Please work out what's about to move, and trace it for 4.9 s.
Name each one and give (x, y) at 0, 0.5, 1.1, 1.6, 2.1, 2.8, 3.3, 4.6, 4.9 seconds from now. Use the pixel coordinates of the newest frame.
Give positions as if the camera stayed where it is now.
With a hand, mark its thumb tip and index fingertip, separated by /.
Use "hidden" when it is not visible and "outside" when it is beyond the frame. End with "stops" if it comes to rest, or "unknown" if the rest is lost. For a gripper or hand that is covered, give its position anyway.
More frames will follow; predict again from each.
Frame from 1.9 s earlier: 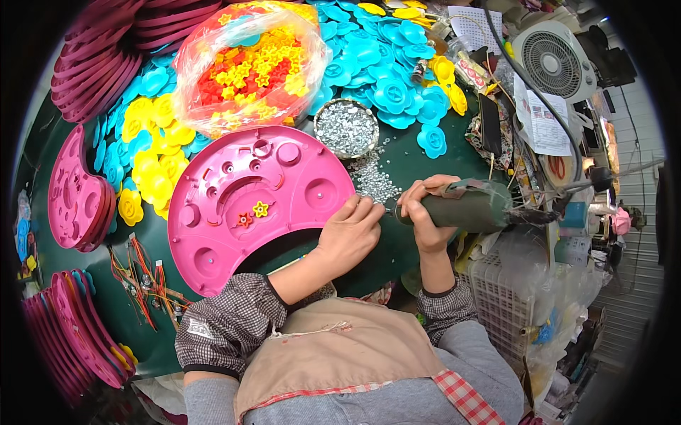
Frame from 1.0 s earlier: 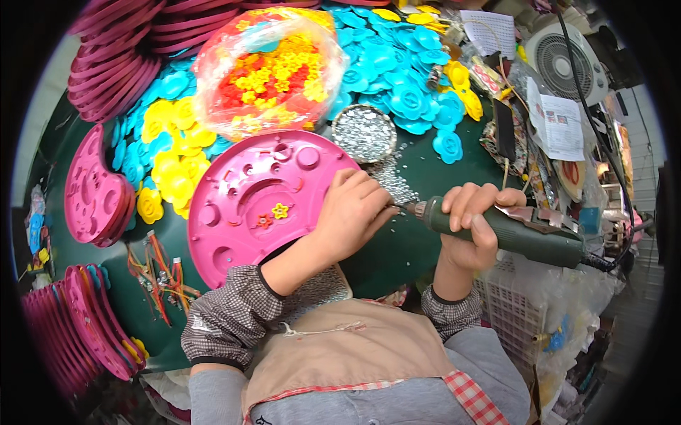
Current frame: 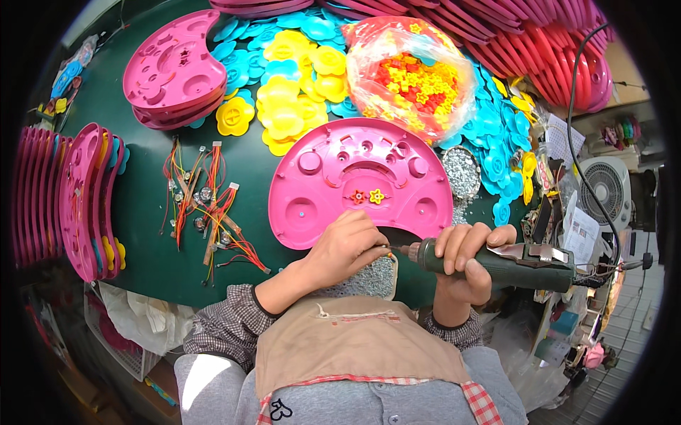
dark green electric screwdriver: (497, 265) (477, 265) (470, 266) (465, 261) (404, 207) (363, 200) (468, 241) (460, 244) (478, 237)
left hand: (384, 255)/(383, 245) (365, 257)/(365, 246) (363, 252)/(361, 243) (359, 246)/(353, 237) (370, 284)/(372, 278) (360, 286)/(365, 278) (334, 247)/(326, 233) (301, 227)/(289, 210) (179, 195)/(175, 195)
right hand: (466, 266)/(495, 235) (434, 268)/(465, 232) (421, 264)/(458, 232) (412, 256)/(448, 225) (328, 209)/(351, 179) (298, 207)/(307, 187) (418, 253)/(448, 208) (425, 250)/(446, 210) (446, 235)/(464, 199)

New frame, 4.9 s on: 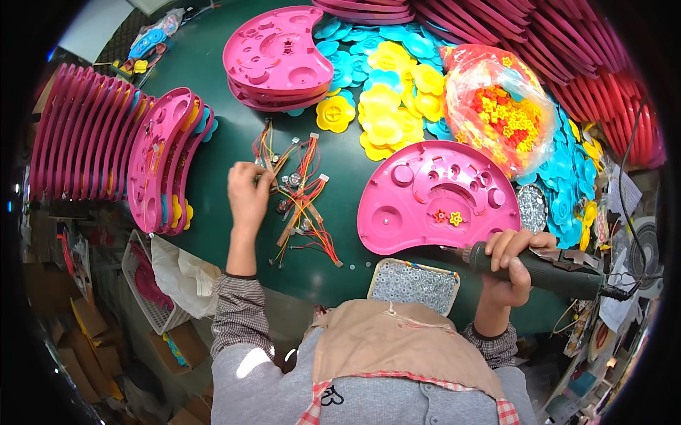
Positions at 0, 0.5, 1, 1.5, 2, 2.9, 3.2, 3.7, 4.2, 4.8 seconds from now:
dark green electric screwdriver: (539, 271) (549, 277) (552, 276) (557, 284) (553, 275) (549, 254) (516, 307) (551, 314) (550, 307) (530, 253)
wire harness with orange circuit board: (276, 170) (273, 170) (205, 143) (330, 93) (457, 217) (449, 217) stops
left hand: (266, 173)/(261, 173) (253, 166)/(250, 164) (165, 138)/(173, 134) (299, 103)/(306, 90) (450, 223)/(453, 213) (447, 222)/(450, 212) (438, 276)/(448, 266) (443, 278)/(454, 269) (445, 275)/(451, 267) (432, 226)/(429, 221)
right hand: (514, 264)/(535, 234) (526, 266)/(548, 241) (531, 265)/(552, 243) (537, 272)/(557, 252) (521, 252)/(548, 239) (515, 237)/(538, 222) (475, 290)/(499, 277) (520, 307)/(548, 292) (517, 299)/(545, 284) (484, 226)/(514, 214)

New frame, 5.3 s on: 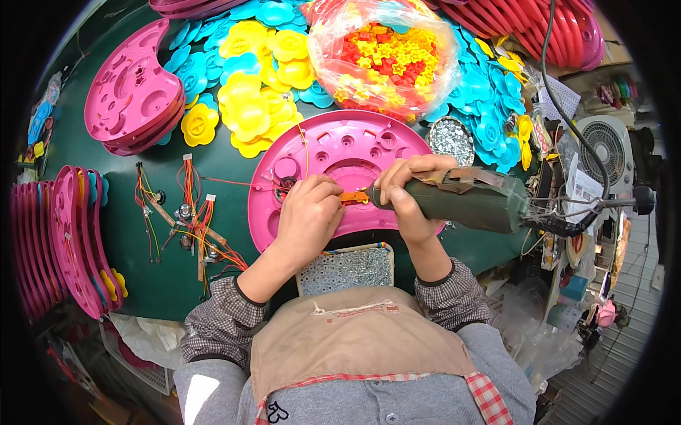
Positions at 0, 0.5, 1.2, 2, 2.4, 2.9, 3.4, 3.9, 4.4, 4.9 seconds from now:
dark green electric screwdriver: (452, 199) (445, 188) (458, 188) (491, 241) (457, 202) (408, 184) (487, 215) (494, 221) (494, 224) (485, 229)
left hand: (341, 211)/(338, 203) (340, 210)/(337, 202) (347, 213)/(344, 207) (355, 249)/(355, 241) (361, 263)/(357, 226) (356, 258)/(350, 220) (284, 199)/(290, 183) (293, 264)/(298, 243) (298, 202)/(297, 191) (378, 163)/(383, 152)
right hand: (387, 186)/(415, 161) (382, 182)/(405, 158) (398, 179)/(422, 151) (444, 251)/(471, 205) (383, 193)/(413, 163) (336, 190)/(355, 166) (443, 201)/(468, 175) (456, 207)/(478, 184) (454, 208)/(477, 189) (443, 215)/(462, 196)

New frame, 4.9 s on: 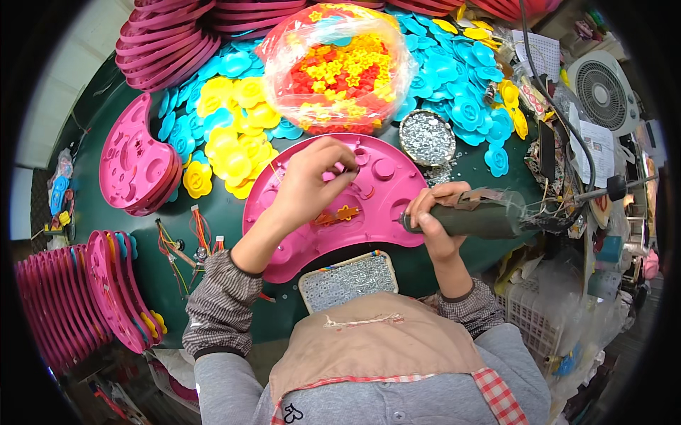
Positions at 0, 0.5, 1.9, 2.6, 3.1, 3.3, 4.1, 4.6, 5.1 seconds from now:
dark green electric screwdriver: (468, 218) (472, 216) (512, 206) (510, 214) (513, 215) (513, 213) (469, 166) (480, 167) (463, 145)
wire harness with orange circuit board: (336, 217) (342, 216) (303, 210) stops
left hand: (351, 178)/(351, 167) (361, 165)/(353, 158) (389, 202)/(381, 194) (380, 203)/(376, 196) (382, 200)/(377, 199) (384, 201)/(381, 196) (366, 186)/(367, 178) (369, 189)/(373, 185) (366, 187)/(370, 179)
right hand: (419, 213)/(436, 189) (422, 215)/(441, 189) (483, 205)/(510, 171) (473, 213)/(509, 180) (478, 212)/(510, 179) (481, 214)/(504, 171) (416, 150)/(439, 127) (434, 151)/(458, 126) (414, 142)/(429, 116)

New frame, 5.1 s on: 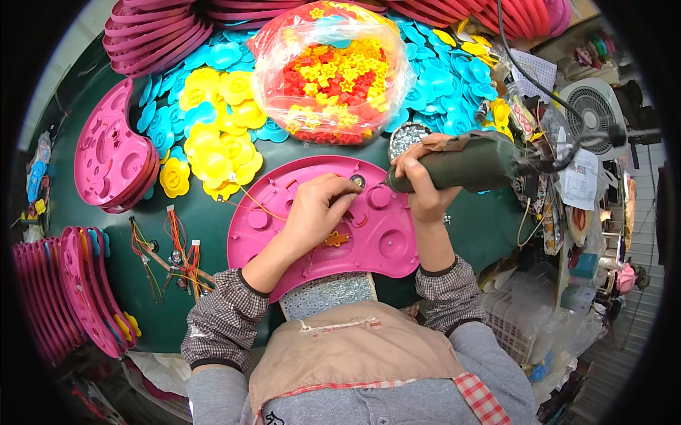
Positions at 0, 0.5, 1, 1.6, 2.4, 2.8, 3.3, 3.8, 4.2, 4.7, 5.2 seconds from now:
dark green electric screwdriver: (458, 167) (484, 207) (478, 228) (470, 236) (462, 187) (446, 171) (457, 157) (476, 185) (491, 211) (499, 220) (493, 219)
left hand: (351, 198)/(355, 190) (367, 211)/(362, 199) (360, 212)/(358, 203) (357, 212)/(355, 197) (358, 198)/(350, 193) (356, 202)/(349, 194) (360, 198)/(352, 191) (357, 197)/(350, 187) (362, 210)/(356, 196) (363, 207)/(352, 198) (366, 217)/(354, 204)
right hand: (408, 159)/(426, 134) (449, 198)/(469, 162) (427, 213)/(460, 182) (409, 222)/(445, 192) (409, 167)/(434, 148) (385, 159)/(402, 141) (404, 151)/(415, 131) (427, 171)/(453, 142) (458, 204)/(484, 163) (470, 211)/(497, 172) (460, 209)/(486, 170)

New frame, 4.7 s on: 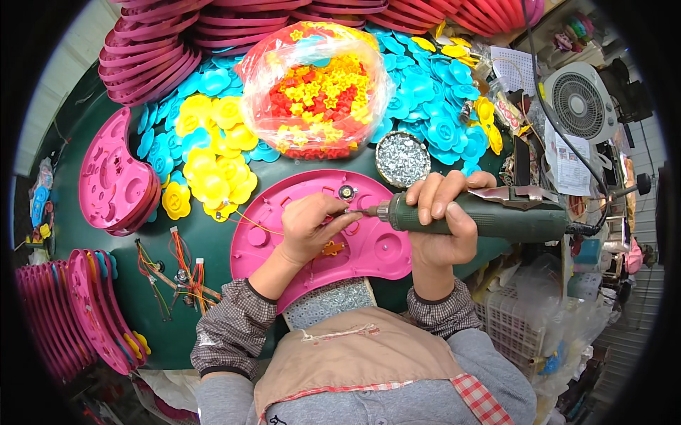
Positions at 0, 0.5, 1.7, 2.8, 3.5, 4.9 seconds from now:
dark green electric screwdriver: (480, 214) (474, 213) (420, 174) (528, 151) hidden (501, 173)
wire harness with orange circuit board: (330, 250) (330, 250) (330, 250) (326, 250) (312, 246) (323, 253)
left hand: (355, 216)/(343, 209) (358, 225)/(345, 214) (355, 208)/(334, 192) (298, 232)/(297, 224) (298, 237)/(299, 226) (293, 224)/(288, 219)
right hand: (449, 208)/(473, 168) (441, 207)/(463, 168) (369, 171)/(386, 144) (507, 149)/(528, 149) (319, 245)/(312, 242) (327, 216)/(301, 207)

